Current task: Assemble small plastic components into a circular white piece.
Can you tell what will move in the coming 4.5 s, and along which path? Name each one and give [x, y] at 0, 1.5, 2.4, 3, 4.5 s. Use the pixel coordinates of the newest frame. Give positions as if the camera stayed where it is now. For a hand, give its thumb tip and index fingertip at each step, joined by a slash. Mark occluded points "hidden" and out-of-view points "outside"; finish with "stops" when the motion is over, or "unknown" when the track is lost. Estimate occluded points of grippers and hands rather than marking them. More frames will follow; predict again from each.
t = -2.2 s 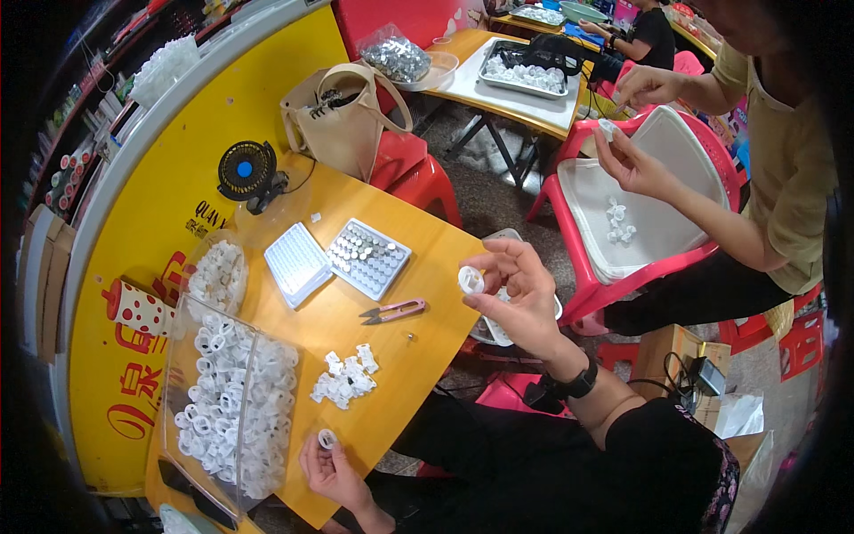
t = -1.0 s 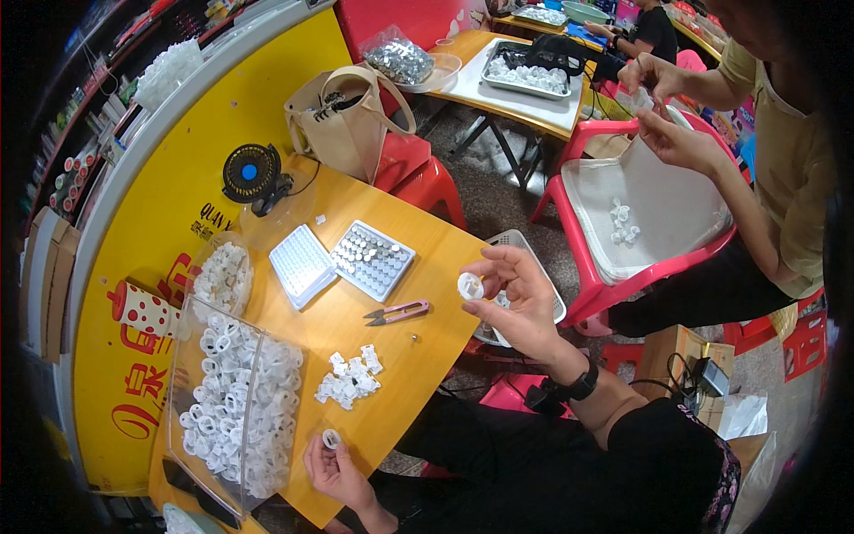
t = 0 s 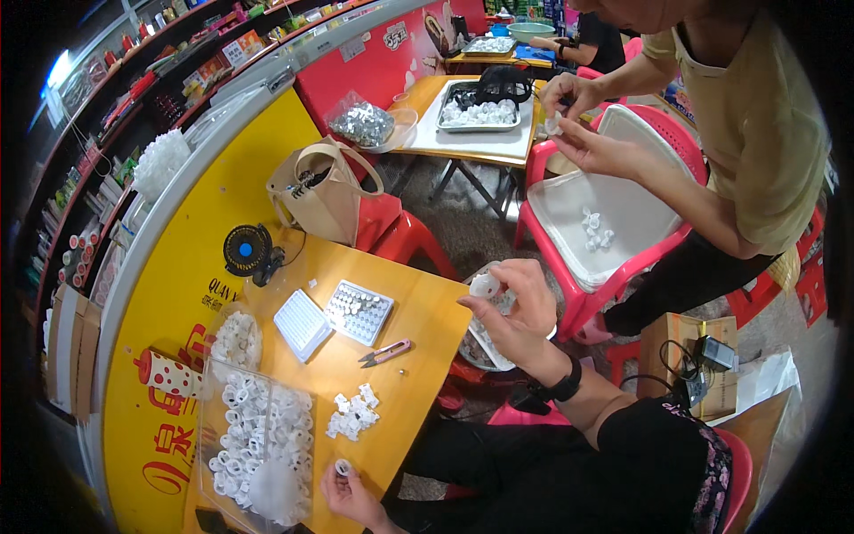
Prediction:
white circular plastic piece: [484, 286] [410, 404] [414, 401] [413, 404] [449, 325]
left hand: [354, 470]/[327, 459] [395, 445]/[380, 432] [402, 412]/[408, 400] [401, 411]/[407, 402] [444, 339]/[442, 324]
right hand: [467, 298]/[494, 270] [409, 417]/[413, 388] [417, 406]/[407, 377] [413, 414]/[407, 385] [453, 335]/[456, 302]

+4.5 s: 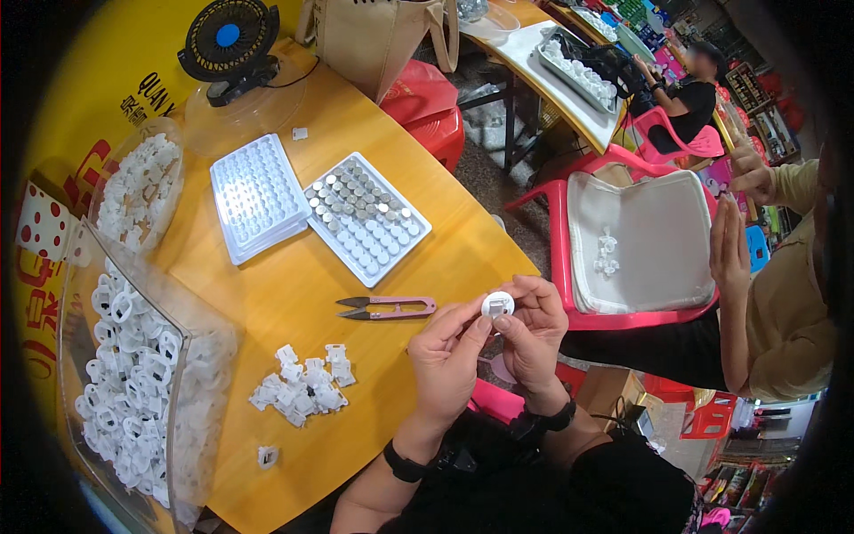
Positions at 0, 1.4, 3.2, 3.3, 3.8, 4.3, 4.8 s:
white circular plastic piece: [498, 306] [499, 295] [485, 290] [484, 291] [481, 290] [469, 294] [463, 296]
left hand: [484, 322]/[486, 298] [488, 324]/[488, 294] [476, 311]/[472, 285] [476, 312]/[472, 285] [472, 308]/[469, 281] [454, 296]/[460, 273] [444, 293]/[457, 275]
right hand: [498, 321]/[517, 278] [506, 308]/[512, 281] [487, 310]/[495, 281] [487, 309]/[495, 281] [489, 301]/[490, 284] [483, 297]/[479, 303] [484, 306]/[482, 314]

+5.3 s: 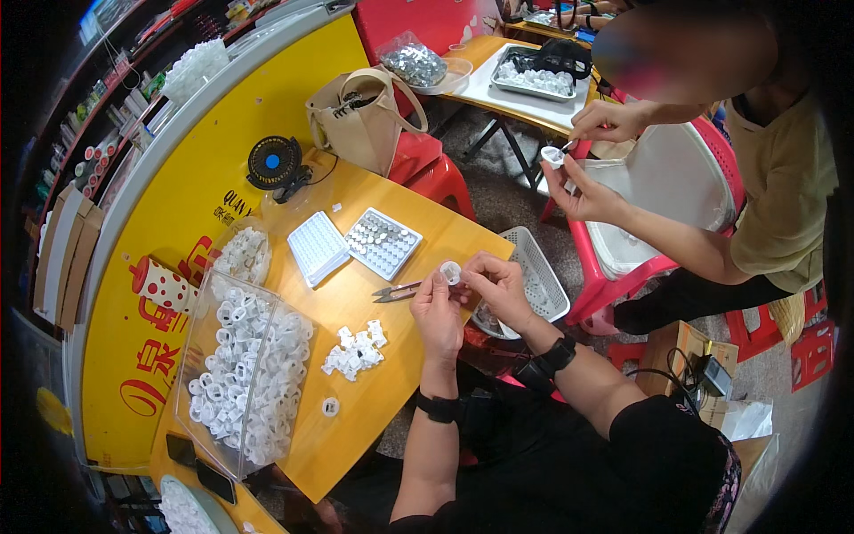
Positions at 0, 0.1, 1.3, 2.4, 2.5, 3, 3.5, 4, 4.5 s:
left hand: [436, 273]/[450, 261] [438, 272]/[452, 261] [434, 277]/[448, 270] [436, 277]/[449, 267] [436, 278]/[449, 268] [437, 279]/[448, 269] [439, 279]/[447, 267] [451, 283]/[448, 267] [458, 284]/[450, 265]

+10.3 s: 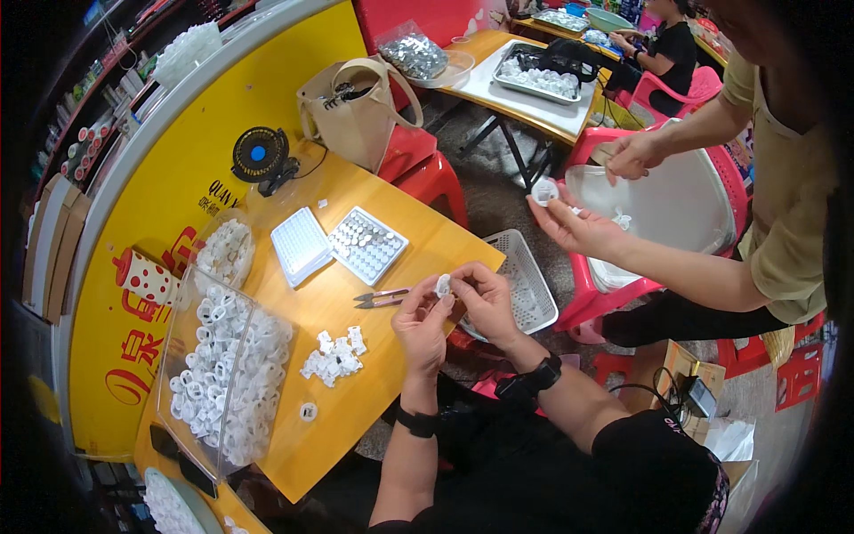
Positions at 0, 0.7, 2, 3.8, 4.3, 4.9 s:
white circular plastic piece: [544, 191] [544, 191] [475, 255] [484, 270] stops
left hand: [450, 298]/[436, 275] [438, 294]/[432, 276] [483, 259]/[467, 218] [477, 273]/[476, 243] [475, 282]/[489, 245] [474, 275]/[476, 233]
right hand: [454, 281]/[452, 283] [448, 288]/[447, 287] [442, 304]/[443, 288] [440, 310]/[444, 292] [445, 302]/[447, 288] [453, 306]/[453, 290]

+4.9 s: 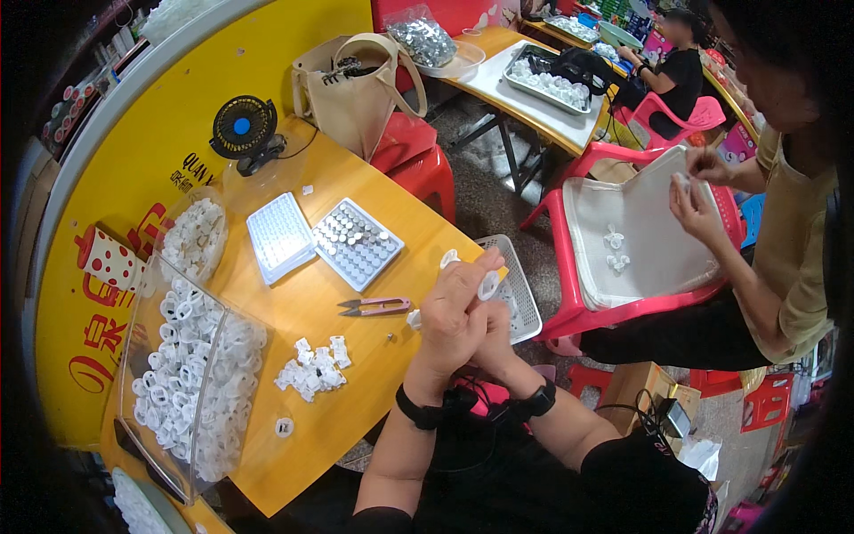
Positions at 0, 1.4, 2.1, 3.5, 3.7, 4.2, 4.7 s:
white circular plastic piece: [490, 283] [561, 274] [623, 246] [599, 248] stops
left hand: [480, 292]/[491, 248] [532, 299]/[562, 258] [622, 251]/[628, 227] [603, 254]/[604, 231] [604, 252]/[608, 235] [604, 252]/[612, 237] [603, 243]/[611, 233]
right hand: [448, 319]/[449, 302] [544, 295]/[569, 267] [608, 255]/[631, 246] [591, 259]/[613, 244] [593, 259]/[618, 243] [592, 259]/[616, 243] [599, 253]/[617, 240]

